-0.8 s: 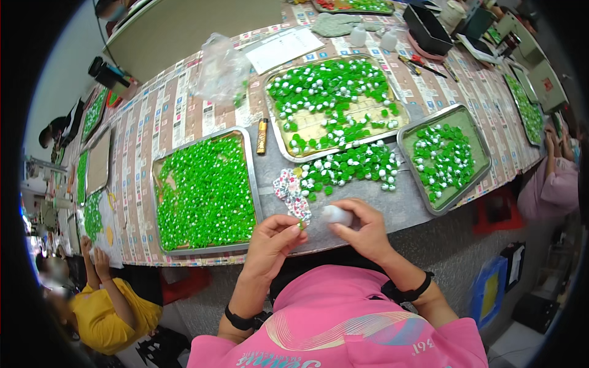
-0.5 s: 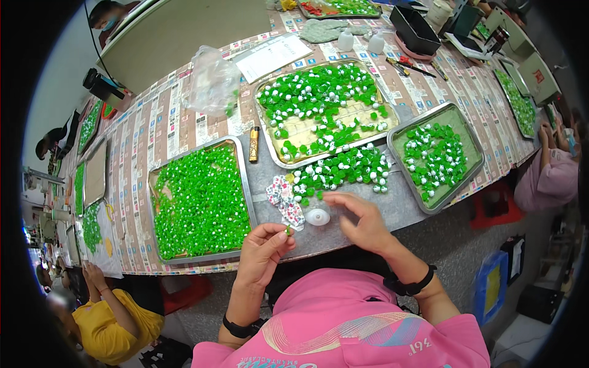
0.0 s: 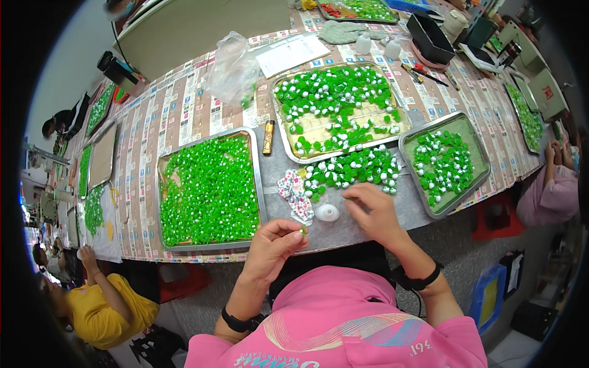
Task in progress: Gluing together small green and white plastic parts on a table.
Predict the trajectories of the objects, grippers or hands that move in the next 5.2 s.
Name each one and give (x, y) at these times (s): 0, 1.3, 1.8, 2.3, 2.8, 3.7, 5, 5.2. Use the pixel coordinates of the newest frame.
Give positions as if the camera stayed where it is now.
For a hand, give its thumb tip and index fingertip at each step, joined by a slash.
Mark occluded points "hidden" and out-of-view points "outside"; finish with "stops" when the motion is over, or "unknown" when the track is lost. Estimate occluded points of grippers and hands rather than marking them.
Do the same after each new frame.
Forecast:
small green plastic part: (304, 231) (331, 246) (332, 245) (335, 244) (336, 243) (335, 253) (430, 186) hidden
small round white plastic part: hidden (336, 245) (336, 246) (337, 246) (337, 246) (333, 246) (432, 184) hidden
left hand: (298, 235)/(296, 227) (327, 250)/(327, 243) (329, 252)/(328, 246) (325, 243)/(327, 241) (327, 242)/(330, 240) (330, 251)/(331, 241) (302, 228)/(307, 216) (229, 198)/(226, 189)
right hand: (351, 204)/(345, 195) (344, 250)/(339, 241) (341, 252)/(339, 241) (343, 249)/(346, 231) (343, 247)/(347, 234) (343, 251)/(339, 241) (424, 196)/(428, 184) (454, 177)/(461, 163)

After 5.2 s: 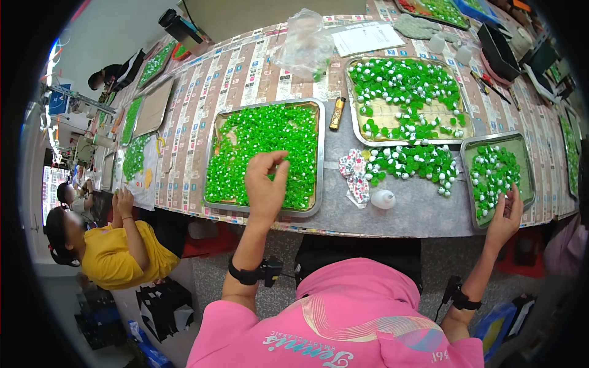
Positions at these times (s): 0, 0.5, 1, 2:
small white plastic glue bottle: (383, 200) (383, 200) (382, 199) (432, 224)
small green plastic part: hidden hidden (304, 179) (370, 201)
left hand: (286, 165)/(285, 155) (281, 161)/(281, 155) (298, 178)/(302, 174) (363, 202)/(367, 193)
right hand: (502, 196)/(511, 183) (429, 207)/(431, 197) (377, 211)/(386, 185) (413, 236)/(434, 214)

